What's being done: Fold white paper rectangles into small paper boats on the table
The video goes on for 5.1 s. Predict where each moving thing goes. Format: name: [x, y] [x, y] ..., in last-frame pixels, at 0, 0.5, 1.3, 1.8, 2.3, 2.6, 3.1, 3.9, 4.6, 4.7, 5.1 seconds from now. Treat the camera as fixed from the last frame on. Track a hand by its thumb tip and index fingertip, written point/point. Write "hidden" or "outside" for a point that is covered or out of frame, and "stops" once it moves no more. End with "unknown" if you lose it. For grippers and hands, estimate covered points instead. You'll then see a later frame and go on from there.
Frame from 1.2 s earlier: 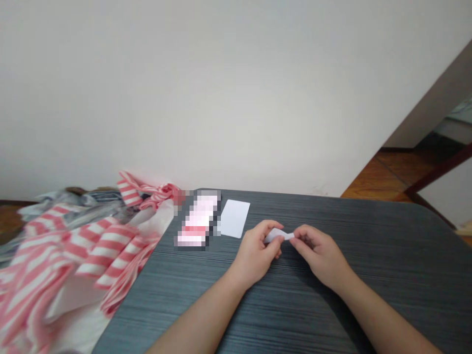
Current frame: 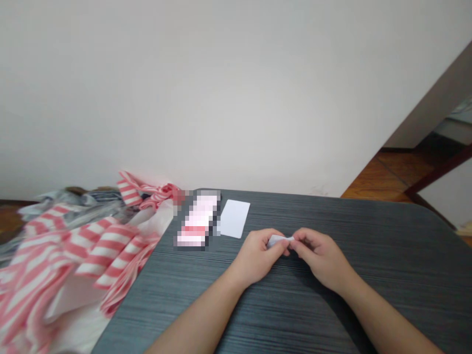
folded white paper: [279, 240] [278, 240] [277, 241] [277, 244] [278, 244] [278, 245] [278, 244] [282, 245] [288, 232] stops
left hand: [287, 241]/[289, 253] [286, 242]/[287, 255] [287, 243]/[286, 254] [287, 241]/[286, 251] [286, 242]/[286, 252] [286, 244]/[286, 253] [285, 243]/[286, 253] [286, 240]/[288, 252] [281, 229]/[284, 235] [285, 233]/[286, 239] [283, 233]/[287, 241]
right hand: [291, 242]/[292, 251] [291, 243]/[289, 245] [293, 244]/[288, 251] [294, 245]/[288, 253] [295, 238]/[291, 246] [291, 247]/[291, 260] [292, 244]/[293, 259] [293, 245]/[295, 256] [302, 232]/[304, 243] stops

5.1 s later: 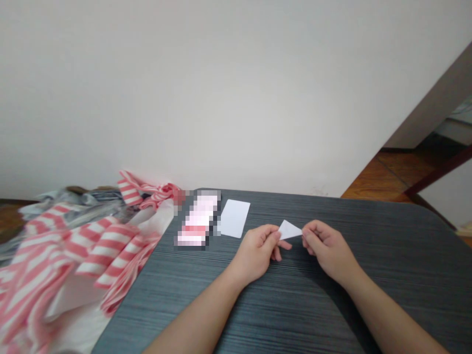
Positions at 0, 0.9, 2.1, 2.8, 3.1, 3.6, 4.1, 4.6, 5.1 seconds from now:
folded white paper: [288, 230] [288, 230] [286, 240] [292, 246] [291, 247] [291, 247] [291, 244] stops
left hand: [283, 232]/[286, 240] [276, 225]/[282, 229] [286, 236]/[286, 227] [291, 248]/[292, 245] [293, 250]/[294, 243] [293, 251]/[293, 243] [293, 247]/[293, 237] stops
right hand: [302, 230]/[304, 242] [303, 228]/[305, 240] [299, 232]/[299, 241] [292, 239]/[293, 245] [291, 239]/[293, 245] [290, 243]/[293, 246] [292, 239]/[292, 241] [294, 243]/[290, 240] [294, 243]/[289, 240]

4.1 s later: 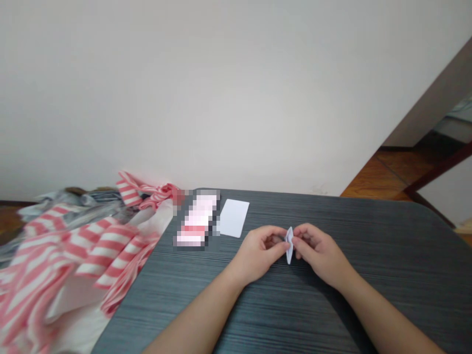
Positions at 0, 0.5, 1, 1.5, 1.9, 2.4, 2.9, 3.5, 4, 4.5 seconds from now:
left hand: [292, 247]/[292, 237] [290, 246]/[289, 237] [288, 246]/[290, 240] [287, 240]/[289, 233] [283, 236]/[285, 229] [286, 237]/[283, 228] [286, 241]/[287, 235] [288, 246]/[287, 251] stops
right hand: [291, 239]/[291, 241] [292, 243]/[288, 240] [293, 243]/[288, 240] [294, 238]/[286, 232] [295, 238]/[285, 231] [290, 249]/[281, 234] [291, 241]/[290, 246] [290, 242]/[291, 244] [293, 238]/[293, 244] [294, 236]/[293, 245]

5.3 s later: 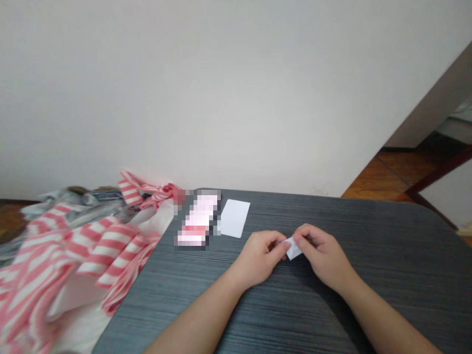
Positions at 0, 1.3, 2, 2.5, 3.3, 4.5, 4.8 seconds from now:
folded white paper: [293, 248] [292, 241] [290, 241] [289, 240] [286, 248] [288, 239] [288, 240]
left hand: [289, 244]/[289, 258] [287, 240]/[287, 253] [288, 241]/[284, 249] [287, 240]/[284, 249] [287, 240]/[281, 248] [288, 242]/[288, 248] [288, 241]/[288, 247]
right hand: [295, 237]/[294, 246] [288, 248]/[292, 257] [287, 249]/[289, 258] [286, 249]/[291, 261] [287, 251]/[291, 263] [295, 237]/[297, 253] [292, 240]/[296, 254]

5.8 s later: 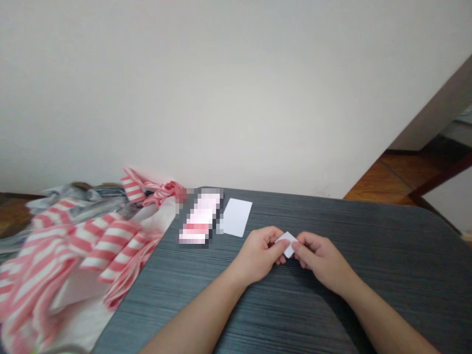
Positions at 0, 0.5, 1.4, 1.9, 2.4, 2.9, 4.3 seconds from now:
left hand: [292, 241]/[288, 249] [290, 237]/[290, 248] [297, 251]/[296, 256] [288, 236]/[294, 247] [291, 240]/[293, 253] [287, 237]/[288, 248] [291, 242]/[288, 258]
right hand: [291, 245]/[298, 258] [294, 253]/[290, 252] [299, 239]/[298, 246] [303, 237]/[301, 243] [302, 244]/[298, 247] [297, 240]/[294, 242] [296, 245]/[294, 252]

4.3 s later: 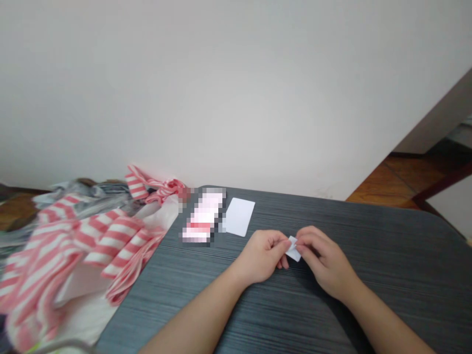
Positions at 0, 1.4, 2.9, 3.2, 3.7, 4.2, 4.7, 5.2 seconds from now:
left hand: [294, 243]/[291, 259] [291, 243]/[293, 259] [290, 238]/[292, 254] [290, 238]/[292, 250] [287, 231]/[293, 244] [292, 239]/[292, 257] [294, 241]/[291, 259] [296, 244]/[292, 259]
right hand: [299, 246]/[296, 252] [299, 243]/[299, 253] [303, 240]/[304, 251] [301, 240]/[303, 251] [299, 242]/[305, 255] [299, 241]/[305, 256] [296, 245]/[300, 257] [296, 244]/[304, 259]

